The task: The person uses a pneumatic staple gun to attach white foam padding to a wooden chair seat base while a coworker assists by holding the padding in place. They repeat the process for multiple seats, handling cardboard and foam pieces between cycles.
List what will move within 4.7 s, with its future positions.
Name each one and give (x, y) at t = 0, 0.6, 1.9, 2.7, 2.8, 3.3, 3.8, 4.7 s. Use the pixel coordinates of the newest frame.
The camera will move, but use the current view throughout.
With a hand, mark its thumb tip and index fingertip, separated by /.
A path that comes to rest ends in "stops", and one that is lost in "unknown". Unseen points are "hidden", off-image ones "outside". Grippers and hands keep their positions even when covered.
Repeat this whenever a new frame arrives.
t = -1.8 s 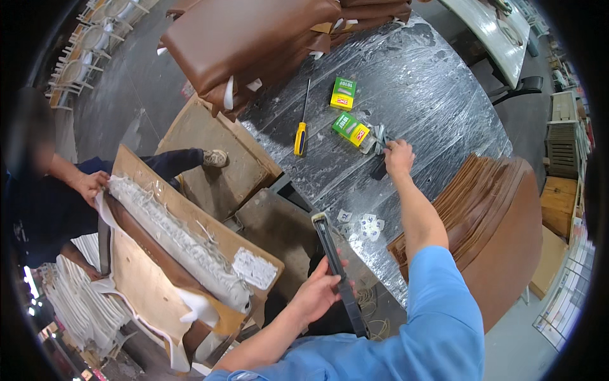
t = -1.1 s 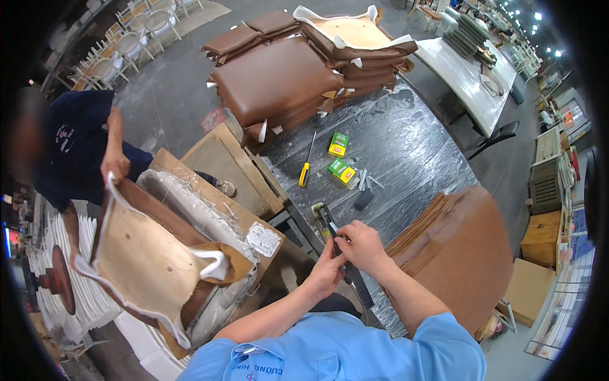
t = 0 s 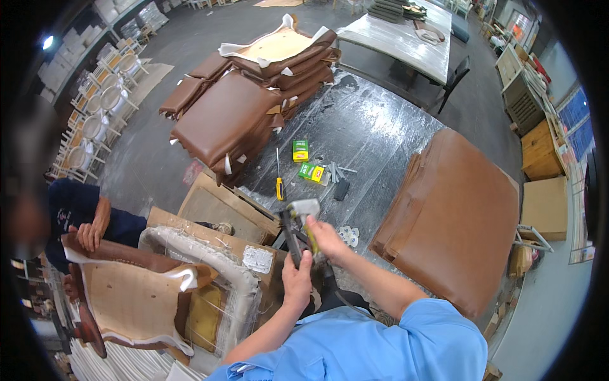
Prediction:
pneumatic staple gun: (299, 227) (317, 220) (327, 226) stops
brown leather sheet with tan backing: (462, 219) (462, 219) (468, 222) (483, 195) (505, 187) (473, 210) (394, 251) (218, 370)
padded square seat mold on a board: (200, 305) (200, 305) (200, 305) (196, 303) (200, 298) (195, 297) (192, 305) (174, 334)
left hand: (306, 252)/(301, 244) (308, 283)/(303, 274) (293, 283)/(293, 276) (266, 299)/(257, 291) (251, 310)/(240, 304) (254, 332)/(245, 326) (271, 328)/(245, 317) (207, 371)/(209, 343)
right hand: (307, 215)/(303, 232) (312, 215)/(323, 217) (431, 198)/(436, 197) (482, 188)/(483, 190) (512, 182)/(517, 184) unknown

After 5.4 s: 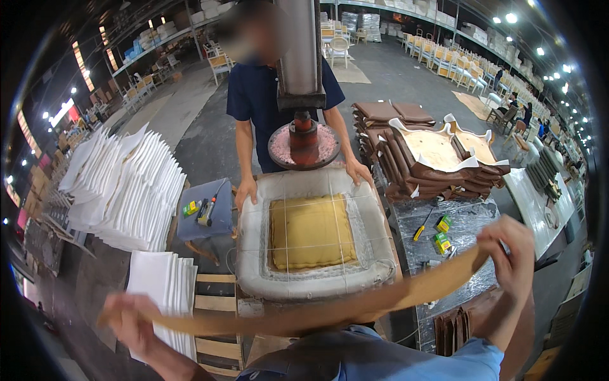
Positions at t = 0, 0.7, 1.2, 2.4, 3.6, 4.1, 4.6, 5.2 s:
brown leather sheet with tan backing: (309, 316) (310, 236) (305, 238) stops
plywood seat base with white foam: (157, 329) (157, 329) (157, 329) (157, 329) (157, 329) (148, 332) (157, 335) (129, 331)
padded square seat mold on a board: (310, 233) hidden hidden (282, 258) hidden hidden hidden hidden
left hand: (128, 300)/(127, 286) (233, 175)/(234, 176) (225, 255)/(223, 255) (249, 314)/(242, 312) (178, 342)/(165, 341) (153, 337)/(148, 335) (171, 340)/(160, 330) (126, 334)/(120, 327)
right hand: (482, 242)/(482, 240) (361, 155)/(360, 154) (394, 222)/(397, 219) (335, 246)/(335, 239) (222, 316)/(225, 308) (218, 348)/(223, 341) (217, 349)/(222, 345) (216, 341)/(221, 336)

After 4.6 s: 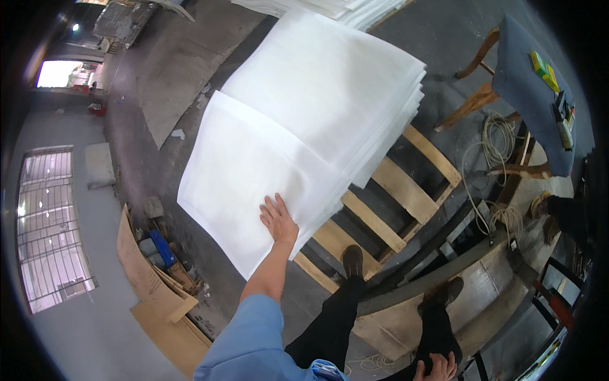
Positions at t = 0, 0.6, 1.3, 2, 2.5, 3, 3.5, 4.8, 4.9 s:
plywood seat base with white foam: (252, 181) (195, 180) (268, 326) hidden hidden hidden hidden hidden hidden
left hand: (287, 218)/(273, 189) (182, 214)/(169, 186) unknown
right hand: (420, 360)/(433, 353) (431, 347)/(443, 340) unknown

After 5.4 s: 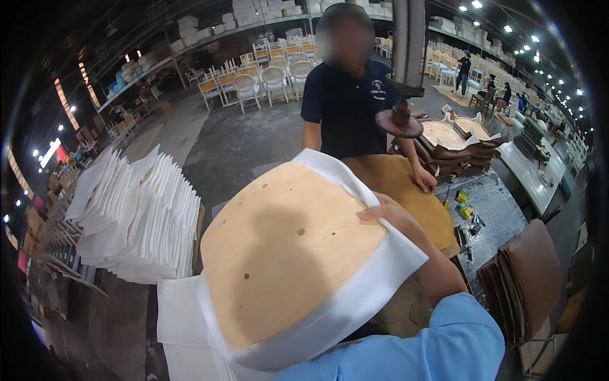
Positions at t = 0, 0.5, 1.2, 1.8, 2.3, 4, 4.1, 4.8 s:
brown leather sheet with tan backing: (404, 195) (404, 195) (404, 195) (404, 195) (404, 195) (372, 181) (373, 180) (362, 180)
plywood seat base with white foam: (290, 252) (357, 202) (377, 200) (377, 211) stops
left hand: (213, 282)/(233, 264) (276, 248)/(291, 233) (303, 232)/(317, 226) (326, 251)/(332, 249) (335, 248)/(334, 253) (314, 234)/(316, 241) (314, 235)/(317, 240) (315, 265)/(315, 265)
right hand: (362, 219)/(346, 197) (426, 178)/(415, 164) (433, 210)/(429, 201) (435, 214)/(432, 210) (431, 218)/(432, 216) (442, 216)/(440, 218) (442, 216)/(440, 218) (446, 240)/(440, 244)

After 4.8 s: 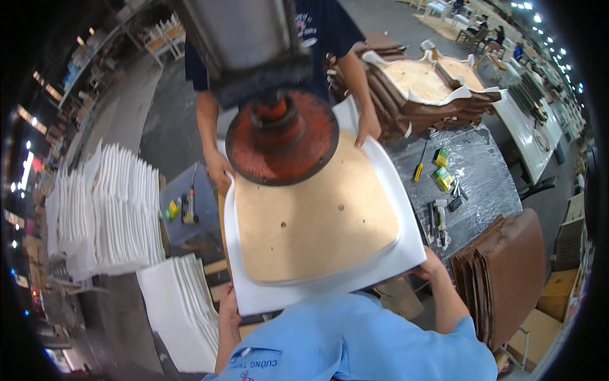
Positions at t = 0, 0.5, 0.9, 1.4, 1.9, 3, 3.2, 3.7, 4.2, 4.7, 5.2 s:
brown leather sheet with tan backing: (225, 243) (228, 254) (223, 240) (226, 234) (225, 232) (226, 232) (225, 230) (232, 233) (332, 278) stops
left hand: (237, 279)/(240, 275) (247, 298)/(252, 293) (231, 254)/(232, 254) (234, 247)/(237, 249) (231, 247)/(235, 247) (230, 245)/(233, 253) (234, 242)/(238, 251) (238, 245)/(239, 254) (225, 237)/(226, 244) (306, 263)/(305, 263) (291, 272)/(281, 273)
right hand: (403, 245)/(398, 244) (393, 270)/(387, 268) (406, 201)/(402, 204) (399, 198)/(396, 197) (400, 198)/(397, 196) (401, 195)/(403, 199) (403, 195)/(405, 199) (396, 200)/(399, 202) (392, 204)/(398, 206) (387, 205)/(391, 207) (432, 180)/(431, 180)

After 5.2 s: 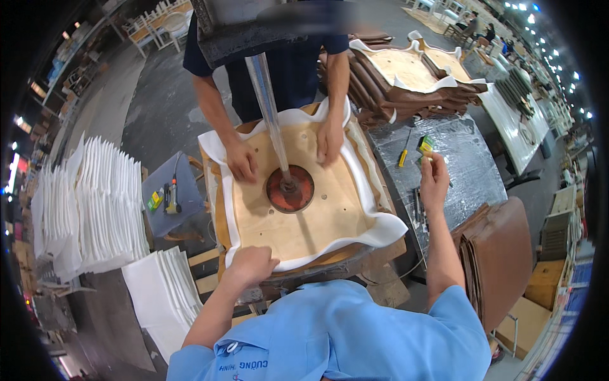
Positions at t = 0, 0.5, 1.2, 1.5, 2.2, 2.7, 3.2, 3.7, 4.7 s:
brown leather sheet with tan backing: (319, 261) (305, 263) (305, 263) (305, 263) (312, 258) (318, 259) (334, 251) (332, 252) (324, 259)
left hand: (277, 257)/(266, 259) (285, 224)/(279, 201) (269, 241)/(271, 240) (277, 270)/(289, 275) (285, 254)/(301, 269) (292, 258)/(306, 273) (306, 249)/(328, 261) (312, 254)/(326, 273) (259, 267)/(271, 272)
right hand: (418, 163)/(417, 163) (328, 207)/(323, 187) (352, 202)/(349, 208) (341, 255)/(334, 267) (330, 242)/(328, 262) (345, 242)/(340, 260) (354, 227)/(355, 244) (356, 229)/(362, 243) (368, 233)/(368, 242)

